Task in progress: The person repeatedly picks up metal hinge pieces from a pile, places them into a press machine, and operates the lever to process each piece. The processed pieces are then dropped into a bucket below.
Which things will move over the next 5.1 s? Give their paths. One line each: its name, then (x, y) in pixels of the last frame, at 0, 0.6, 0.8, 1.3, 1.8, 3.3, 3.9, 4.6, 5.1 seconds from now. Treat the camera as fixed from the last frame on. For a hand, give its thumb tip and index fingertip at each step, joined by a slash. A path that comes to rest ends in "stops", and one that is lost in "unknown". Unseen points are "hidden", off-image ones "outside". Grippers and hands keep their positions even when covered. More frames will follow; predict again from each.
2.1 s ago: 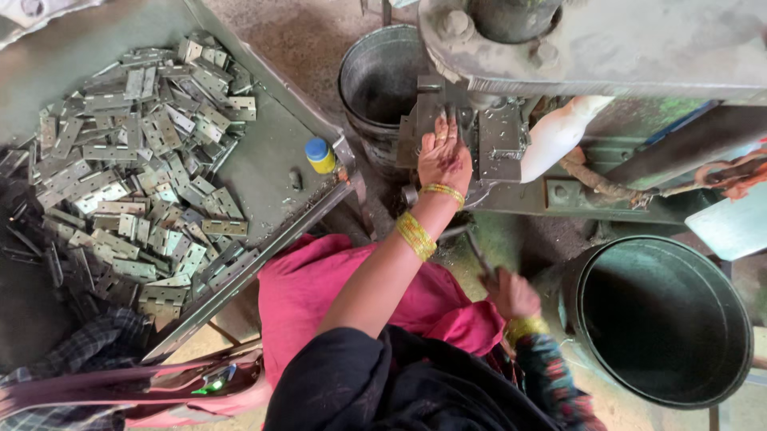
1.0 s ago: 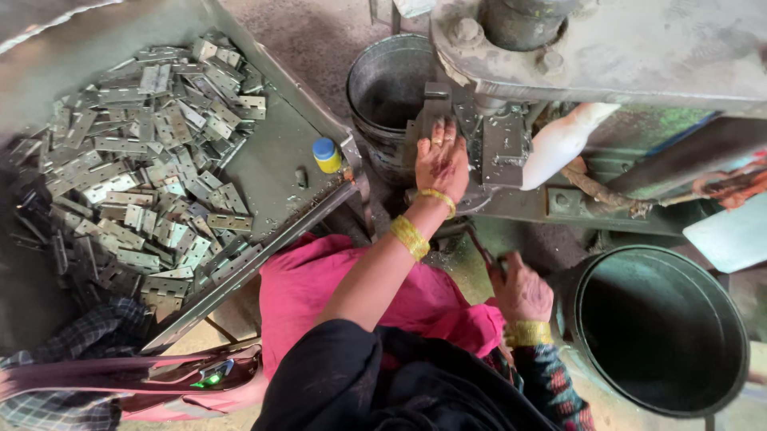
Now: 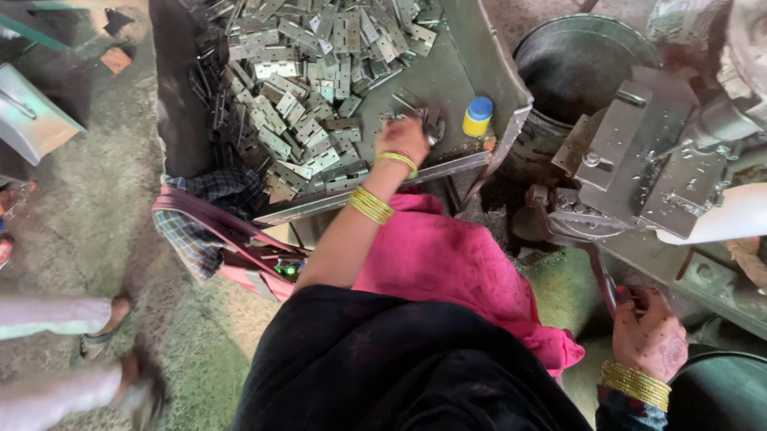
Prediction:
bent metal press lever: (603, 278) (602, 274) (604, 277) (608, 276) (618, 277) (590, 284) (589, 281) (577, 292) (597, 280)
handful of steel hinges: (424, 127) (395, 132) (389, 148) (405, 126) hidden hidden hidden hidden hidden
left hand: (417, 134)/(411, 128) (387, 136)/(384, 122) (396, 148)/(372, 121) (395, 129)/(391, 104) (631, 203)/(632, 183) (638, 174)/(642, 154) (636, 176)/(638, 159) (633, 172)/(633, 161) (644, 164)/(644, 148)
right hand: (623, 289)/(632, 294) (619, 290)/(634, 289) (621, 291)/(633, 289) (622, 287)/(631, 285) (628, 285)/(635, 287) (579, 304)/(589, 317) (577, 308)/(590, 320) (568, 308)/(578, 319) (594, 302)/(611, 306)

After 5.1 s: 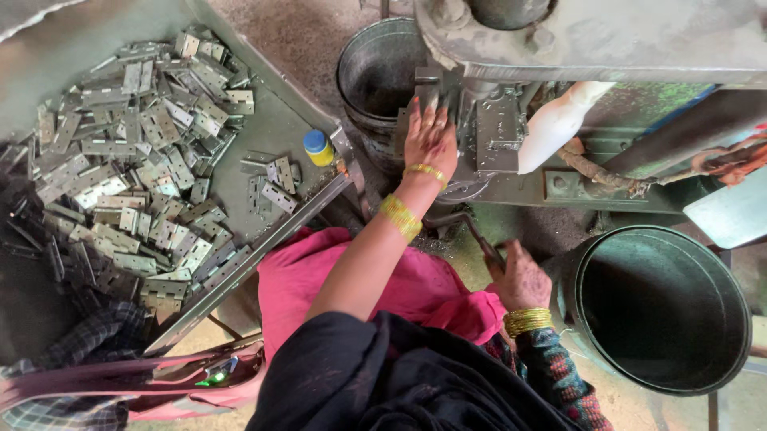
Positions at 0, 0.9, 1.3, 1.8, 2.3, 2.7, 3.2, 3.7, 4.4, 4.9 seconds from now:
bent metal press lever: (479, 238) (482, 227) (480, 227) (480, 243) (481, 247) (482, 245) (479, 247) (475, 237) (473, 225) (476, 223)
small bunch of steel hinges: (280, 186) (280, 186) (280, 186) (280, 186) (280, 186) (280, 186) (280, 186) (280, 186) (275, 192) (425, 167)
left hand: (453, 135)/(448, 122) (450, 172)/(449, 143) (453, 159)/(451, 146) (452, 155)/(450, 145) (455, 141)/(451, 123) (454, 131)/(452, 121) (455, 123)/(450, 111) (345, 208)/(342, 193) (270, 197)/(273, 186) (405, 176)/(421, 150)
right hand: (485, 257)/(501, 252) (499, 229)/(508, 224) (492, 245)/(504, 234) (479, 264)/(497, 268) (482, 266)/(499, 266) (483, 266)/(500, 270) (479, 263)/(494, 269) (499, 233)/(509, 228) (489, 218)/(501, 221) (486, 222)/(497, 222)

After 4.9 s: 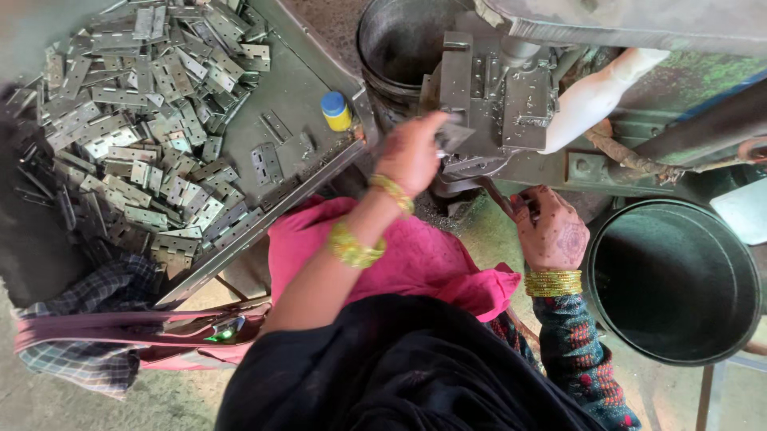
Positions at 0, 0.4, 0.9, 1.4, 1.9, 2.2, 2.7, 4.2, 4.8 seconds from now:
bent metal press lever: (501, 200) (505, 203) (491, 224) (493, 223) (492, 220) (493, 225) (491, 222) (490, 232) (498, 215)
small bunch of steel hinges: (452, 136) (487, 132) hidden hidden hidden hidden hidden hidden hidden
left hand: (430, 145)/(449, 118) (486, 160)/(489, 145) (480, 124)/(477, 101) (479, 112)/(476, 89) (478, 115)/(476, 98) (475, 109)/(473, 87) (471, 108)/(472, 80) (477, 93)/(474, 81) (471, 111)/(471, 83)
right hand: (513, 200)/(524, 200) (516, 197)/(529, 198) (488, 242)/(503, 247) (491, 243)/(508, 249) (491, 243)/(508, 246) (491, 240)/(509, 243) (492, 244)/(510, 247) (487, 254)/(502, 255) (497, 234)/(518, 236)

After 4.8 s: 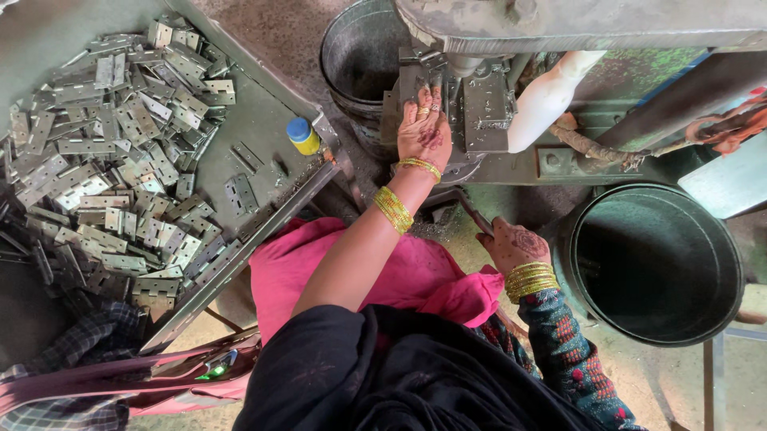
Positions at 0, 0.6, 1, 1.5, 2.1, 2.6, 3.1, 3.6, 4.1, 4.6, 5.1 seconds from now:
bent metal press lever: (476, 217) (480, 216) (474, 218) (476, 223) (465, 229) (470, 231) (475, 230) (459, 224) (429, 235) (433, 236) (454, 238)
steel hinge with holes: (241, 194) (241, 194) (241, 194) (241, 194) (241, 194) (241, 194) (241, 194) (241, 194) (243, 208) (245, 218) (271, 191)
left hand: (438, 120)/(434, 94) (444, 169)/(448, 143) (446, 150)/(442, 141) (446, 132)/(440, 112) (436, 140)/(433, 131) (445, 120)/(439, 95) (444, 105)/(440, 97) (420, 94)/(417, 60) (253, 211)/(238, 200) (243, 209)/(229, 202) (279, 194)/(282, 179)
right hand: (477, 236)/(498, 235) (477, 235)/(498, 235) (476, 236)/(497, 235) (477, 247)/(496, 249) (467, 249)/(483, 247) (472, 252)/(489, 250) (471, 248)/(485, 249) (500, 221)/(516, 203) (513, 216)/(514, 207) (510, 210)/(510, 204) (509, 217)/(510, 205)

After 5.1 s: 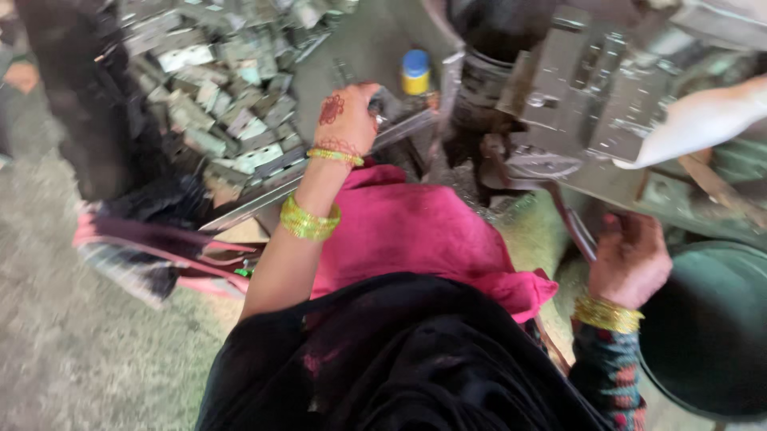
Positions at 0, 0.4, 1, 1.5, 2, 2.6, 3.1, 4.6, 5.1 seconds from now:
bent metal press lever: (575, 227) (621, 234) (621, 234) (600, 209) (568, 229) (571, 219) (607, 208) (571, 225) (591, 221)
steel hinge with holes: (381, 105) (657, 206) (619, 114) hidden hidden hidden hidden hidden hidden
left hand: (370, 112)/(378, 97) (579, 201)/(598, 193) (574, 144)/(585, 120) (569, 122)/(573, 98) (569, 111)/(571, 92) (572, 105)/(573, 79) (568, 149)/(563, 119) (569, 95)/(571, 68) (579, 104)/(577, 74)
right hand: (612, 224)/(619, 211) (618, 223)/(626, 224) (607, 225)/(637, 198) (571, 231)/(584, 222) (547, 248)/(563, 254) (546, 243)/(564, 251) (587, 216)/(597, 206) (548, 243)/(565, 249) (569, 233)/(584, 231)

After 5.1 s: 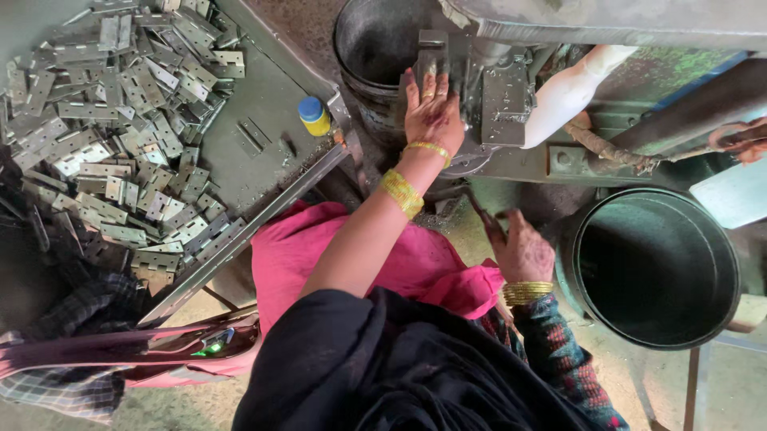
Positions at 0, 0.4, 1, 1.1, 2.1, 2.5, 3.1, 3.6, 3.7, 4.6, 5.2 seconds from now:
bent metal press lever: (481, 212) (484, 205) (479, 200) (484, 208) (483, 217) (477, 180) (521, 194) (528, 194) (527, 192) (523, 189) (464, 170)
left hand: (458, 118)/(450, 95) (470, 131)/(476, 120) (458, 123)/(453, 105) (460, 117)/(455, 100) (454, 124)/(452, 105) (430, 169)/(434, 130) (410, 183)/(412, 180) (407, 197)/(409, 193) (405, 201)/(408, 200) (400, 203)/(402, 203) (406, 193)/(398, 196)
right hand: (490, 226)/(503, 221) (499, 200)/(511, 191) (495, 210)/(507, 201) (484, 228)/(502, 226) (486, 242)/(498, 233) (500, 178)/(511, 174) (557, 195)/(560, 199) (557, 186)/(571, 198) (556, 181)/(568, 194) (556, 178)/(563, 183) (488, 177)/(498, 173)

